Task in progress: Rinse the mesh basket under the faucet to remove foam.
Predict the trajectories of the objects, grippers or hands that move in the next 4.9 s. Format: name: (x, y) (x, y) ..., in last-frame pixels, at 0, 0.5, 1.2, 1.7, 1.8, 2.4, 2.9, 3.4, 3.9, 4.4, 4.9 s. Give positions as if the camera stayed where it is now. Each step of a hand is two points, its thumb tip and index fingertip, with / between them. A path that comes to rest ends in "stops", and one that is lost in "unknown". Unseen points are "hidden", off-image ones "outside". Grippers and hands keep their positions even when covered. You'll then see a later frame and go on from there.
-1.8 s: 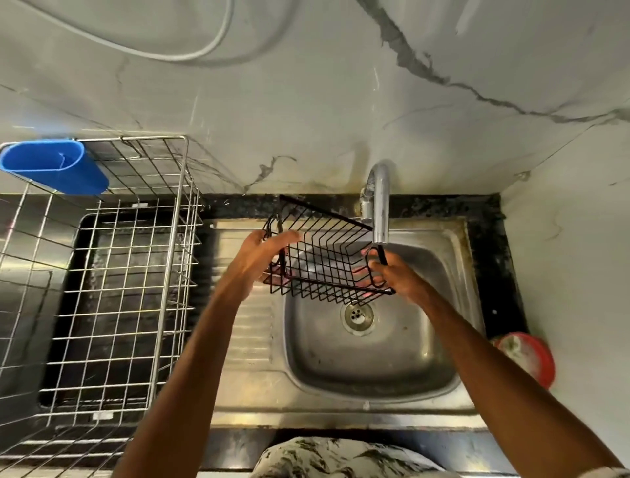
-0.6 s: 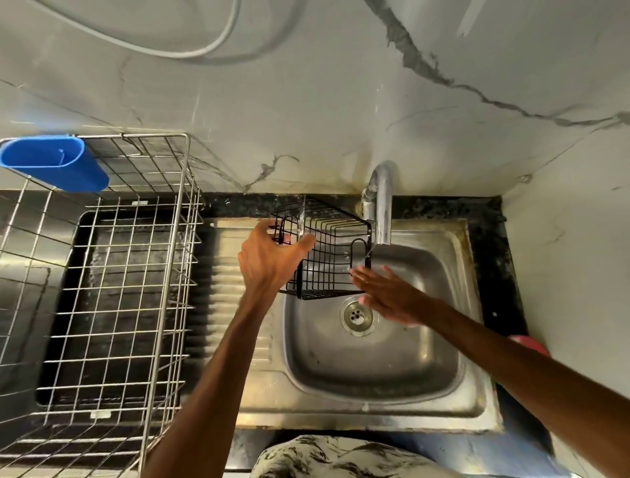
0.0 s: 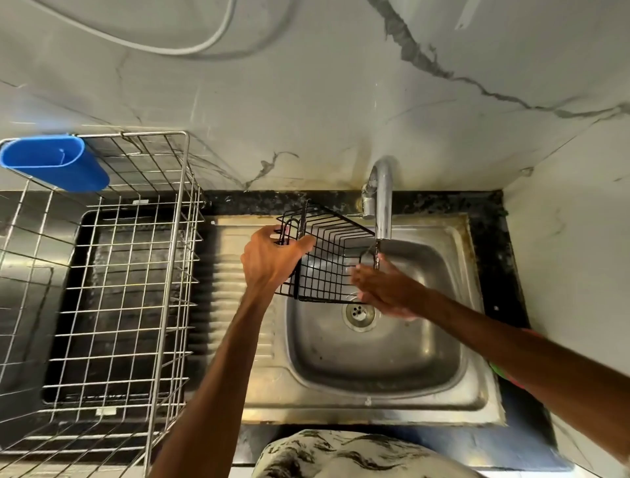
black wire mesh basket: (327, 254) (329, 255) (331, 262) (326, 266) (326, 269) (353, 281) (367, 296) (354, 279) (346, 267) stops
left hand: (314, 232)/(285, 227) (318, 235)/(293, 225) (317, 253)/(289, 238) (326, 290)/(290, 278) (320, 292)/(298, 288) (334, 252)/(327, 263) (365, 261)/(341, 267) (358, 245)/(302, 248) (350, 245)/(305, 244) (352, 251)/(309, 244) (362, 246)/(308, 237)
right hand: (359, 293)/(353, 281) (359, 268)/(354, 247) (360, 283)/(355, 281) (351, 292)/(344, 281) (353, 289)/(353, 267) (366, 266)/(362, 261) (363, 271)/(355, 254) (362, 285)/(352, 255) (372, 296)/(364, 286) (355, 252)/(350, 250) (357, 268)/(350, 239)

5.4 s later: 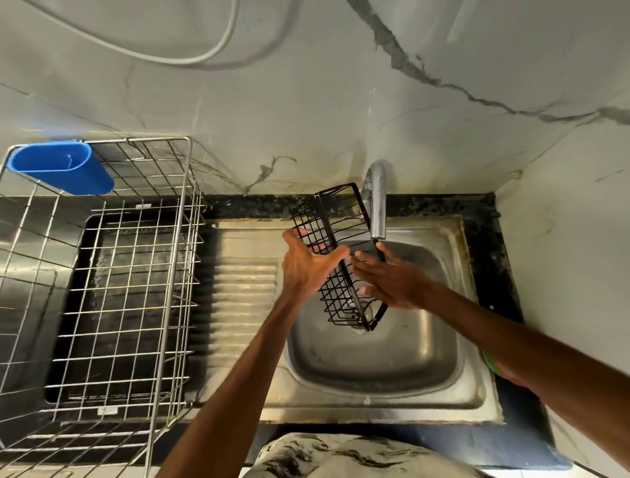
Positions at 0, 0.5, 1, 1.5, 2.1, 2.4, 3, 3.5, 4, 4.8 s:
black wire mesh basket: (343, 256) (323, 234) (324, 242) (334, 260) (330, 253) (332, 261) (328, 256) (322, 253) (324, 265) (328, 247)
left hand: (354, 245)/(305, 235) (334, 238)/(284, 236) (302, 237)/(268, 245) (302, 226)/(292, 232) (314, 233)/(289, 216) (319, 231)/(293, 212) (319, 230)/(296, 206) (317, 223)/(287, 199) (331, 236)/(295, 204) (316, 228)/(288, 199)
right hand: (361, 286)/(354, 266) (371, 268)/(386, 254) (368, 268)/(362, 263) (374, 269)/(370, 274) (359, 272)/(351, 253) (370, 285)/(358, 283) (364, 297)/(357, 291) (359, 280)/(349, 260) (358, 250)/(361, 250) (360, 275)/(354, 255)

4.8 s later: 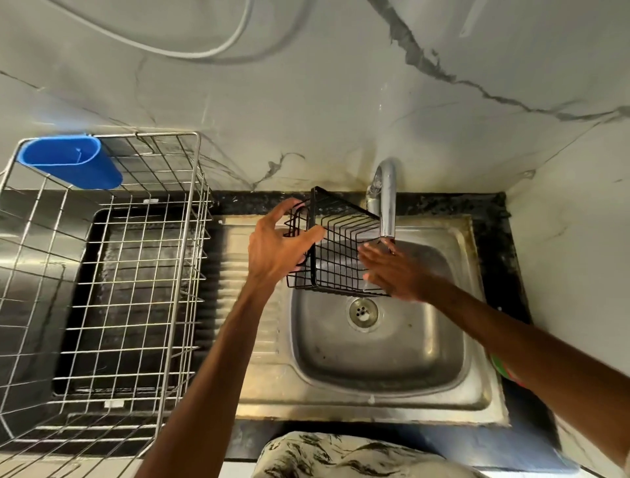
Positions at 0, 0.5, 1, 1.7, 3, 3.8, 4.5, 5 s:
black wire mesh basket: (336, 245) (331, 239) (328, 254) (351, 280) (387, 294) (373, 274) (376, 256) (372, 246)
left hand: (324, 226)/(295, 196) (323, 225)/(290, 193) (313, 268)/(280, 244) (345, 254)/(334, 265) (363, 277)/(363, 282) (344, 262)/(341, 248) (342, 246)/(341, 240) (349, 268)/(344, 263)
right hand: (367, 273)/(360, 254) (366, 265)/(358, 246) (377, 263)/(373, 269) (369, 261)/(361, 249) (360, 279)/(369, 249) (350, 276)/(348, 248) (361, 270)/(370, 242) (358, 260)/(356, 233)

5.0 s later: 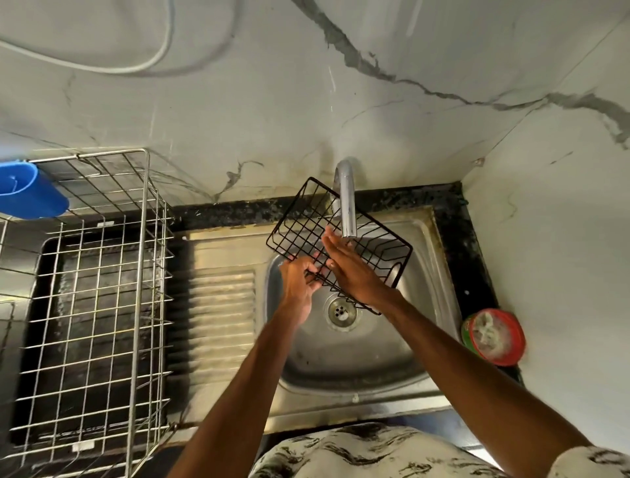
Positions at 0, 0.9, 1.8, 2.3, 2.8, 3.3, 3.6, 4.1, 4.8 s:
black wire mesh basket: (339, 246) (335, 242) (326, 243) (321, 239) (317, 236) (317, 243) (303, 254) (290, 261) (298, 261)
left hand: (317, 271)/(312, 267) (321, 262)/(308, 257) (306, 260)/(291, 261) (308, 256)/(289, 260) (306, 257)/(280, 256) (300, 263)/(282, 263) (289, 272)/(270, 271) (274, 278)/(253, 277) (279, 273)/(260, 271)
right hand: (328, 262)/(323, 236) (343, 235)/(330, 241) (331, 275)/(337, 285) (339, 250)/(341, 253) (336, 257)/(336, 261) (329, 284)/(335, 292) (348, 258)/(339, 256) (342, 222)/(341, 223) (349, 215)/(349, 219)

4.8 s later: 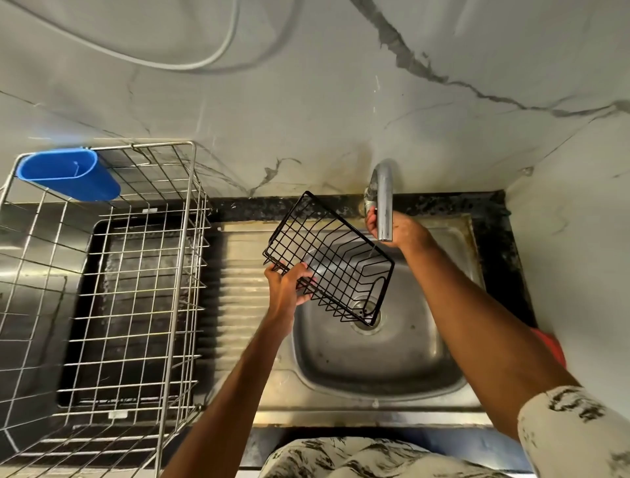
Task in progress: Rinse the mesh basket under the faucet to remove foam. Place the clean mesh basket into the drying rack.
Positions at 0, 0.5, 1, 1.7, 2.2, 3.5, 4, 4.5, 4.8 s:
black wire mesh basket: (329, 260) (333, 268) (338, 302) (323, 332) (338, 320) (297, 323) (265, 342) (237, 356) (66, 312)
left hand: (310, 271)/(291, 267) (314, 274)/(298, 274) (329, 288)/(303, 290) (324, 308)/(287, 302) (329, 346)/(289, 286) (266, 324)/(257, 301) (243, 350)/(235, 318) (202, 345)/(209, 318) (17, 300)/(34, 260)
right hand: (381, 218)/(380, 222) (376, 239)/(375, 234) (331, 325)/(328, 322) (337, 330)/(335, 339) (380, 312)/(363, 319) (324, 331)/(360, 289) (297, 345)/(340, 309) (261, 350)/(300, 308) (60, 314)/(115, 257)

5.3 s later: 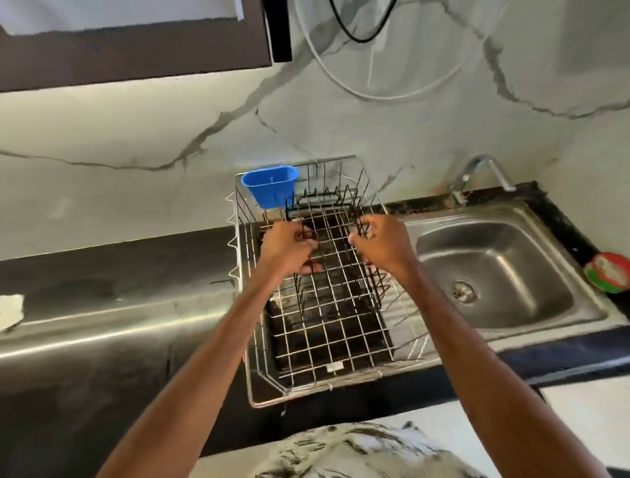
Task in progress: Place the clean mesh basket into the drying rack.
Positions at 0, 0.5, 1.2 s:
black wire mesh basket: (330, 251) (320, 284) (319, 282)
left hand: (314, 246)/(311, 237) (303, 285)/(303, 285) (300, 270)/(296, 275)
right hand: (352, 236)/(363, 217) (339, 276)/(348, 258) (335, 266)/(349, 253)

